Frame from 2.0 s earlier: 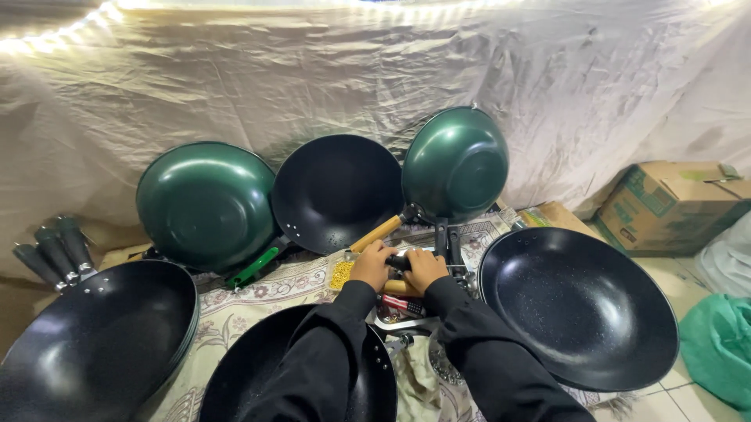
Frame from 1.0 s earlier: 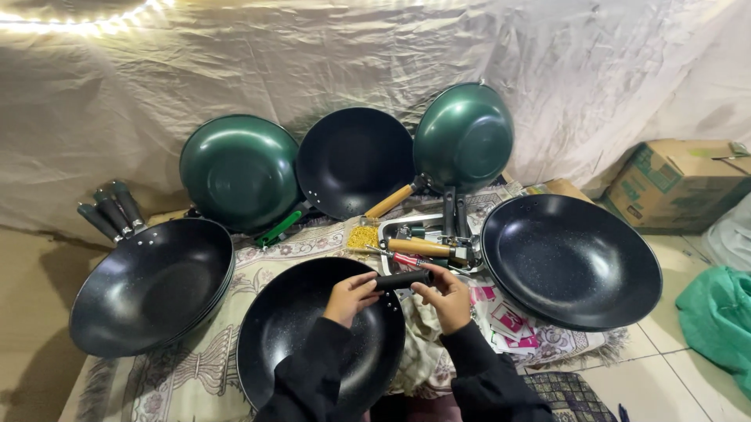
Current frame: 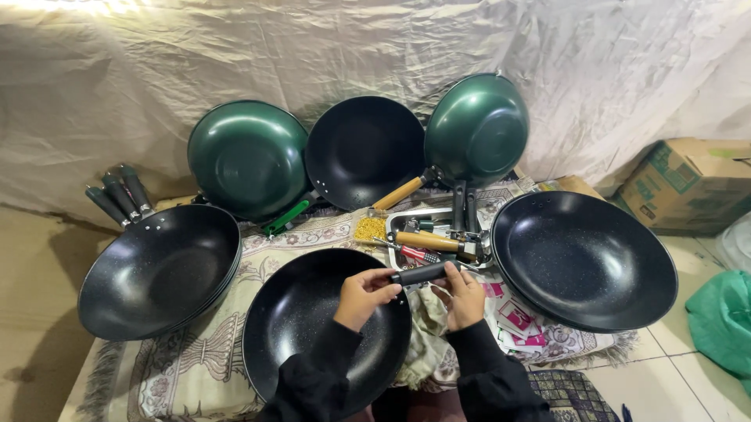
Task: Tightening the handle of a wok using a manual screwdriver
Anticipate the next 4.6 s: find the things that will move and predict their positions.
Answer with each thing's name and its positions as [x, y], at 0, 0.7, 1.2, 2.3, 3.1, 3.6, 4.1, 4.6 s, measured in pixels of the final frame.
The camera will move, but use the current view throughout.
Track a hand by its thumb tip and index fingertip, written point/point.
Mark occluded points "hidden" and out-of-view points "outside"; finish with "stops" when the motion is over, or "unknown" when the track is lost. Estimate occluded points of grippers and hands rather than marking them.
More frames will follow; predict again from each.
black handle grip: [421, 274] [427, 277] [431, 292] [448, 277] [434, 279] [432, 278] [430, 278] [425, 279]
left hand: [401, 289]/[393, 271] [419, 296]/[415, 276] [408, 294]/[410, 281] [426, 288]/[418, 279] [419, 293]/[414, 281] [420, 293]/[415, 279] stops
right hand: [449, 265]/[446, 271] [448, 264]/[437, 273] [440, 309]/[438, 283] [440, 286]/[439, 268] [441, 286]/[434, 268] [438, 286]/[433, 267] [436, 283]/[429, 268] [430, 285]/[423, 270]

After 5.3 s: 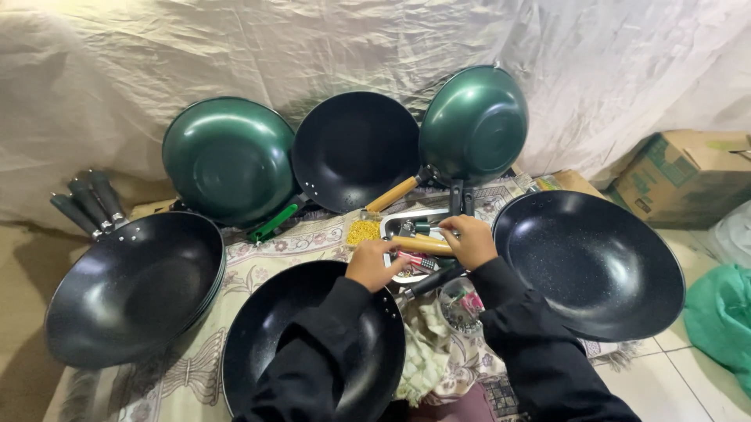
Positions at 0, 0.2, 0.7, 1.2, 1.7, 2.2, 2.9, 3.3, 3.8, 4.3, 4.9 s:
black speckled wok: [313, 348] [313, 348] [313, 348] [313, 348] [313, 348] [313, 348] [313, 348] [313, 348] [313, 348] [314, 350] [298, 364]
black handle grip: [435, 280] [435, 280] [435, 280] [435, 280] [435, 280] [435, 280] [435, 280] [435, 280] [435, 280] [437, 278] [414, 275]
green end cap with ring bolt: [422, 227] [420, 228] [421, 228] [424, 218] [402, 282] [389, 282] [430, 302] [430, 306] [438, 302] [491, 263] [501, 227]
left hand: [406, 261]/[398, 249] [402, 241]/[400, 231] [414, 235]/[415, 230] [406, 226]/[400, 207] [415, 287]/[413, 302] [399, 291]/[407, 297] [424, 314]/[437, 326] [424, 316]/[436, 331] [430, 314]/[431, 331] [424, 298]/[412, 280] [404, 297]/[388, 290]
right hand: [442, 233]/[442, 227] [435, 228]/[434, 224] [437, 226]/[436, 229] [446, 217]/[446, 217] [420, 306]/[422, 271] [419, 303]/[421, 282] [445, 298]/[446, 276] [445, 302]/[434, 291] [441, 310]/[451, 278] [498, 262]/[516, 247] [495, 217]/[524, 209]

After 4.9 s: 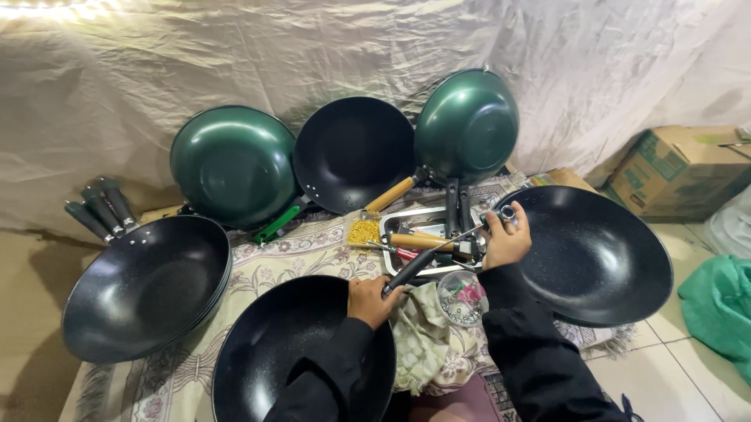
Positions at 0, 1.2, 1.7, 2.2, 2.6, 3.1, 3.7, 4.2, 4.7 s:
green end cap with ring bolt: [495, 219] [472, 214] [451, 222] [431, 243] stops
right hand: [489, 210]/[517, 201] [471, 201]/[492, 194] [449, 214]/[465, 204] [430, 233]/[444, 222] [425, 239]/[443, 223] [421, 243]/[439, 217] [428, 240]/[441, 218] [426, 235]/[443, 219] [437, 235]/[444, 228]

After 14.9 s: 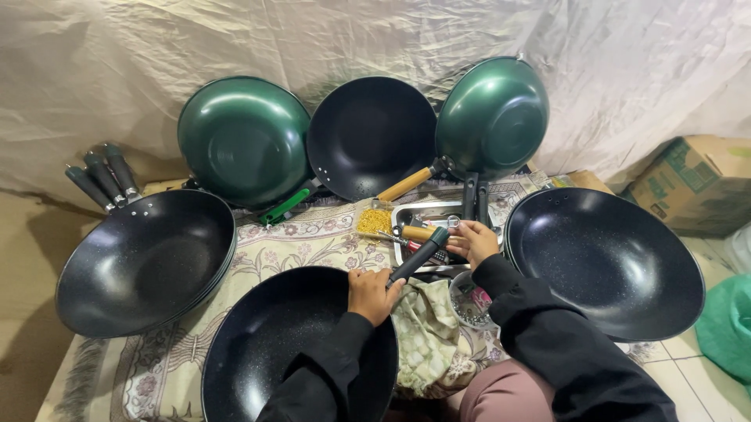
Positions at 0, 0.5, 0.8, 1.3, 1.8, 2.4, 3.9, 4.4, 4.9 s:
black speckled wok: [299, 356] [300, 356] [299, 356] [299, 356] [300, 355] [300, 355] [293, 334] [281, 349] [275, 354]
black handle grip: [415, 259] [416, 259] [417, 259] [416, 260] [415, 260] [417, 259] [430, 252] [421, 263] [419, 269]
green end cap with ring bolt: [440, 236] [440, 235] [443, 237] [441, 236] [441, 236] [443, 238] [444, 240] [436, 252] [433, 256]
left hand: [404, 282]/[391, 276] [405, 282]/[391, 277] [404, 282]/[391, 276] [405, 282]/[392, 277] [405, 283]/[393, 276] [405, 282]/[392, 277] [448, 249]/[434, 246] [437, 260]/[426, 255] [433, 265]/[422, 262]
right hand: [462, 223]/[458, 222] [462, 224]/[460, 216] [460, 224]/[458, 217] [468, 216]/[458, 225] [458, 224]/[461, 218] [465, 218]/[457, 223] [460, 237]/[459, 217] [458, 242]/[449, 226] [452, 234]/[446, 228]

